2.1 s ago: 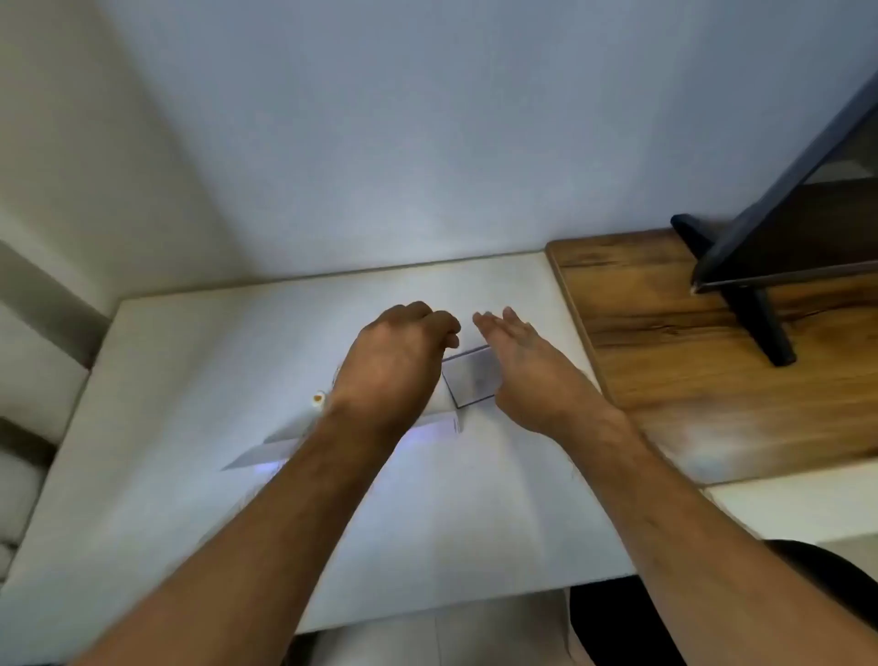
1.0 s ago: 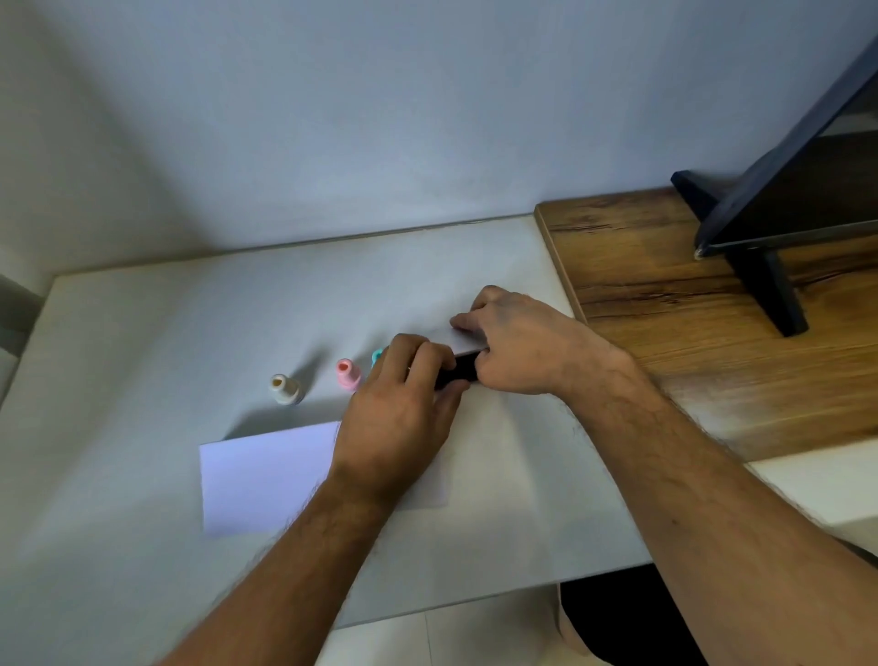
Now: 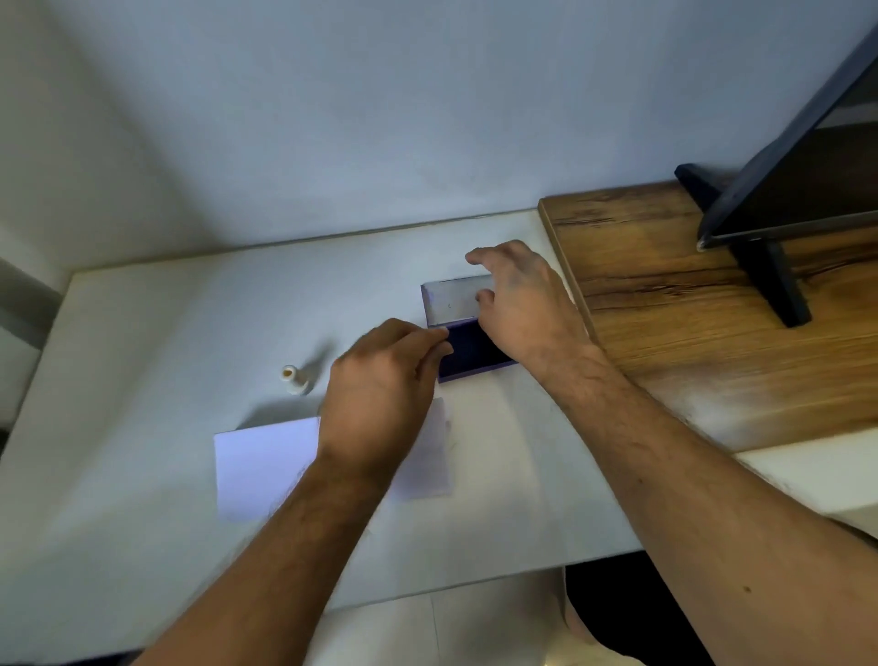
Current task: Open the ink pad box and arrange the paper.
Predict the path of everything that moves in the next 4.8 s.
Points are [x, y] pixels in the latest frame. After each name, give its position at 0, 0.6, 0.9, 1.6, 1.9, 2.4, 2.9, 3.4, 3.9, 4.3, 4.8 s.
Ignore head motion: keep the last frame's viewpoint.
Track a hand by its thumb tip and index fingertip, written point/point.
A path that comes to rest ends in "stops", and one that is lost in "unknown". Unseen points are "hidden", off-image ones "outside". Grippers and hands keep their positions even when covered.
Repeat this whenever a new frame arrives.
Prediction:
white paper strip: [307, 463] [307, 463] [325, 478] [342, 485] [340, 482] [339, 466] [347, 456] [353, 452] [345, 452] [353, 442] [353, 442]
left hand: [442, 347]/[440, 338] [279, 455]/[281, 407] [283, 460]/[292, 410] [305, 479]/[306, 455] [305, 487]/[294, 464] [315, 449]/[306, 439] [293, 449]/[309, 434] [276, 455]/[290, 451] [277, 457]/[241, 444] [278, 388]/[257, 416] [324, 354]/[326, 355]
right hand: [490, 289]/[473, 252] [364, 439]/[354, 404] [363, 448]/[353, 406] [356, 457]/[344, 415] [355, 474]/[346, 434] [355, 435]/[365, 438] [391, 418]/[377, 405] [419, 425]/[420, 377] [423, 421]/[422, 387] [402, 388]/[404, 362] [378, 351]/[377, 307]

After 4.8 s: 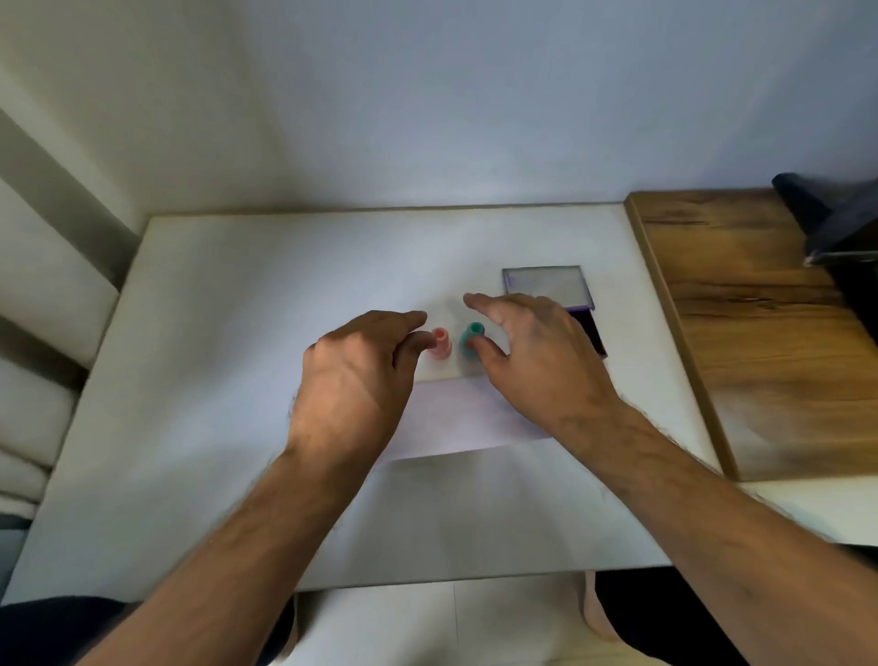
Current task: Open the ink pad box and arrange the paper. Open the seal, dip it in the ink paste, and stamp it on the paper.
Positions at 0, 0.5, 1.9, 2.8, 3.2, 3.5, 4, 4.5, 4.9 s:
teal stamp: [473, 335] [481, 292] [458, 283] [453, 285] [456, 296] [461, 296] [554, 313] [571, 333] [568, 332]
teal stamp cap: hidden [467, 301] [357, 284] [343, 336] stops
left hand: [427, 328]/[427, 329] [442, 332]/[430, 290] [376, 291]/[340, 273] [342, 345]/[348, 322] [361, 355]/[344, 308] [345, 333]/[337, 276] [408, 337]/[420, 300] [432, 339]/[441, 310] [429, 346]/[437, 314]
right hand: [470, 331]/[471, 286] [486, 288]/[489, 271] [468, 304]/[451, 279] [463, 300]/[437, 279] [467, 309]/[457, 286] [474, 309]/[454, 284] [558, 307]/[559, 286] [575, 324]/[575, 316] [574, 328]/[578, 318]

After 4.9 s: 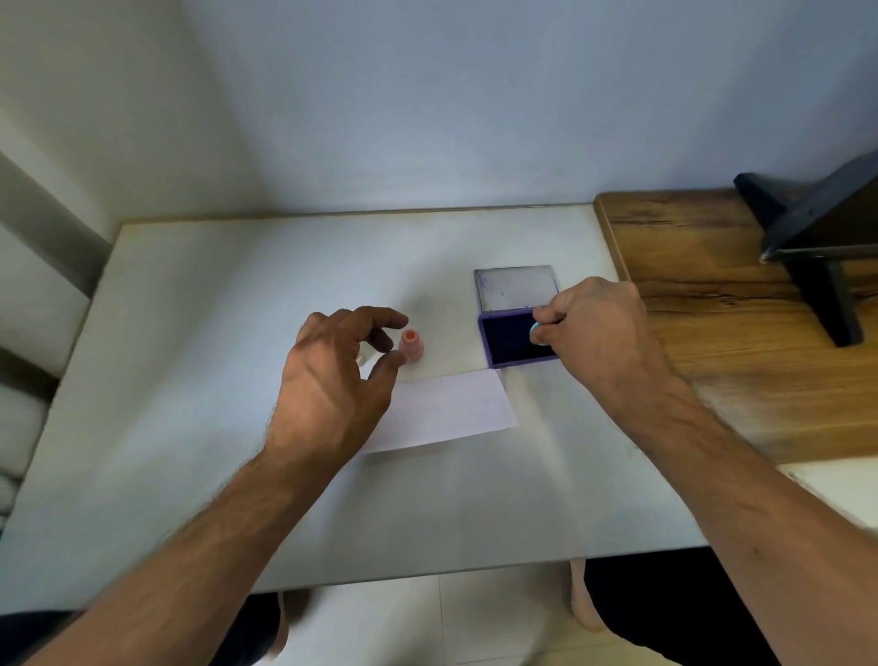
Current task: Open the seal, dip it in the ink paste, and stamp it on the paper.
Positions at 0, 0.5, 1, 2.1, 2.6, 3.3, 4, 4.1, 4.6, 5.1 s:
white paper strip: [412, 413] [412, 413] [412, 413] [360, 445] [350, 448] [363, 446] [358, 447] [377, 432] [387, 432] [387, 432]
teal stamp: [536, 332] [538, 333] [375, 349] [293, 408] [292, 410] [289, 416] [292, 404] [309, 388] [387, 391] [411, 356]
left hand: [398, 349]/[405, 318] [389, 345]/[393, 316] [308, 391]/[301, 380] [292, 420]/[283, 406] [296, 422]/[288, 400] [295, 424]/[289, 401] [295, 428]/[285, 405] [295, 427]/[287, 405] [287, 405]/[280, 386] [306, 354]/[305, 325]
right hand: [541, 328]/[546, 319] [537, 326]/[542, 312] [386, 340]/[385, 326] [291, 406]/[299, 381] [284, 413]/[283, 385] [308, 407]/[292, 410] [300, 403]/[282, 390] [312, 390]/[304, 370] [391, 394]/[392, 367] [415, 364]/[413, 330]

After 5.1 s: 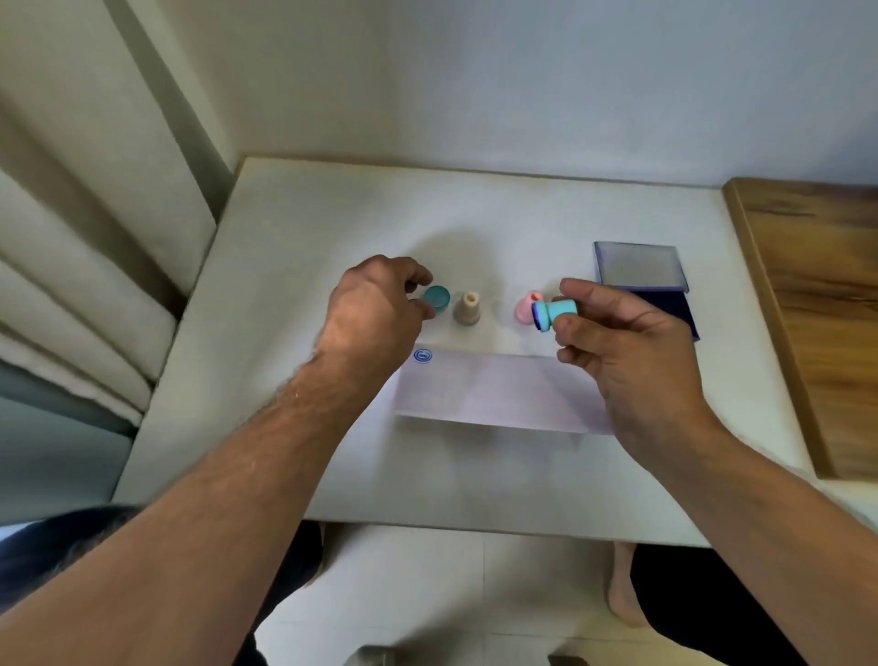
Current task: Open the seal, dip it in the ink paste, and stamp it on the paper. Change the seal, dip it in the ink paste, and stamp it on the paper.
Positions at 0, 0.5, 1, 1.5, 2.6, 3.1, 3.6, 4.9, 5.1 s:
teal stamp: [554, 313] [539, 323] [537, 308] [550, 282] [555, 288] [544, 284] [549, 283] hidden hidden
teal stamp cap: [435, 297] [441, 298] [489, 244] [521, 246] [538, 280] [524, 281] [529, 272] hidden hidden
pink stamp: [527, 306] [527, 306] [527, 306] [527, 306] [527, 306] [527, 306] [527, 306] [527, 306] [533, 325]
left hand: [425, 302]/[425, 273] [445, 295]/[449, 273] [494, 255]/[515, 219] [515, 251]/[509, 255] [528, 273]/[548, 273] [515, 287]/[532, 265] [520, 287]/[534, 244] [517, 262]/[508, 238] [521, 248]/[507, 235]
right hand: [555, 322]/[562, 286] [542, 340]/[544, 306] [550, 321]/[548, 297] [558, 303]/[560, 267] [572, 296]/[576, 277] [555, 293]/[560, 257] [573, 267]/[540, 286] [537, 321]/[531, 268] [564, 326]/[535, 303]

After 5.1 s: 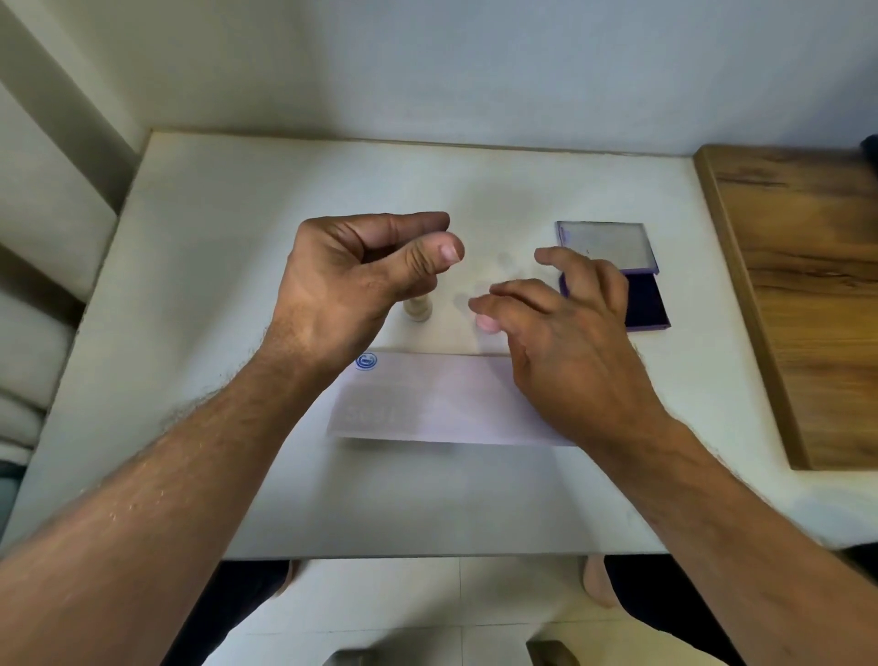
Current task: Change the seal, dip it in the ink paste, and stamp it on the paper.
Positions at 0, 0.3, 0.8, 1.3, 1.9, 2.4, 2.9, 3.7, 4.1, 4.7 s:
pink stamp: [487, 320] [499, 245] [490, 252] [496, 238] [502, 234] [508, 243] [576, 257] [595, 310] stops
pink stamp cap: hidden [474, 242] [462, 246] [434, 232] [376, 297] stops
left hand: [456, 238]/[445, 221] [482, 282]/[459, 207] [473, 270]/[474, 215] [450, 265]/[441, 212] [348, 302]/[386, 275] [356, 308]/[384, 256] [411, 325]/[490, 263] [404, 313]/[480, 278] [410, 301]/[477, 278] [421, 318]/[456, 298]
right hand: [520, 320]/[487, 295] [520, 241]/[513, 231] [515, 247]/[490, 258] [510, 257]/[512, 227] [509, 264]/[499, 231] [504, 276]/[483, 240] [594, 247]/[598, 233] [584, 299]/[596, 289] [582, 306]/[602, 294] [594, 301]/[605, 286]

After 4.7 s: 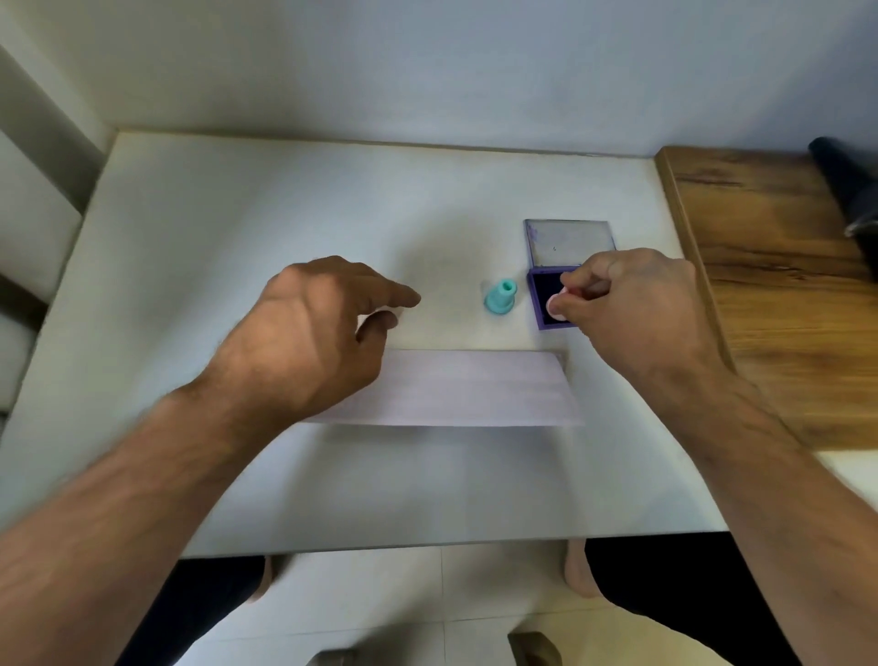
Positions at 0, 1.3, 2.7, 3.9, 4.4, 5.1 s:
white paper strip: [439, 387] [401, 409] [403, 415] [415, 399] stops
pink stamp: [558, 305] [367, 362] [370, 369] [442, 340] [441, 345] [419, 333]
left hand: [383, 313]/[417, 293] [340, 373]/[334, 351] [336, 377]/[344, 353] [327, 368]/[332, 338] [335, 311]/[327, 266] [343, 282]/[340, 265]
right hand: [555, 295]/[566, 281] [364, 360]/[378, 326] [380, 367]/[380, 365] [457, 345]/[461, 325] [448, 352]/[455, 325] [424, 352]/[426, 314]

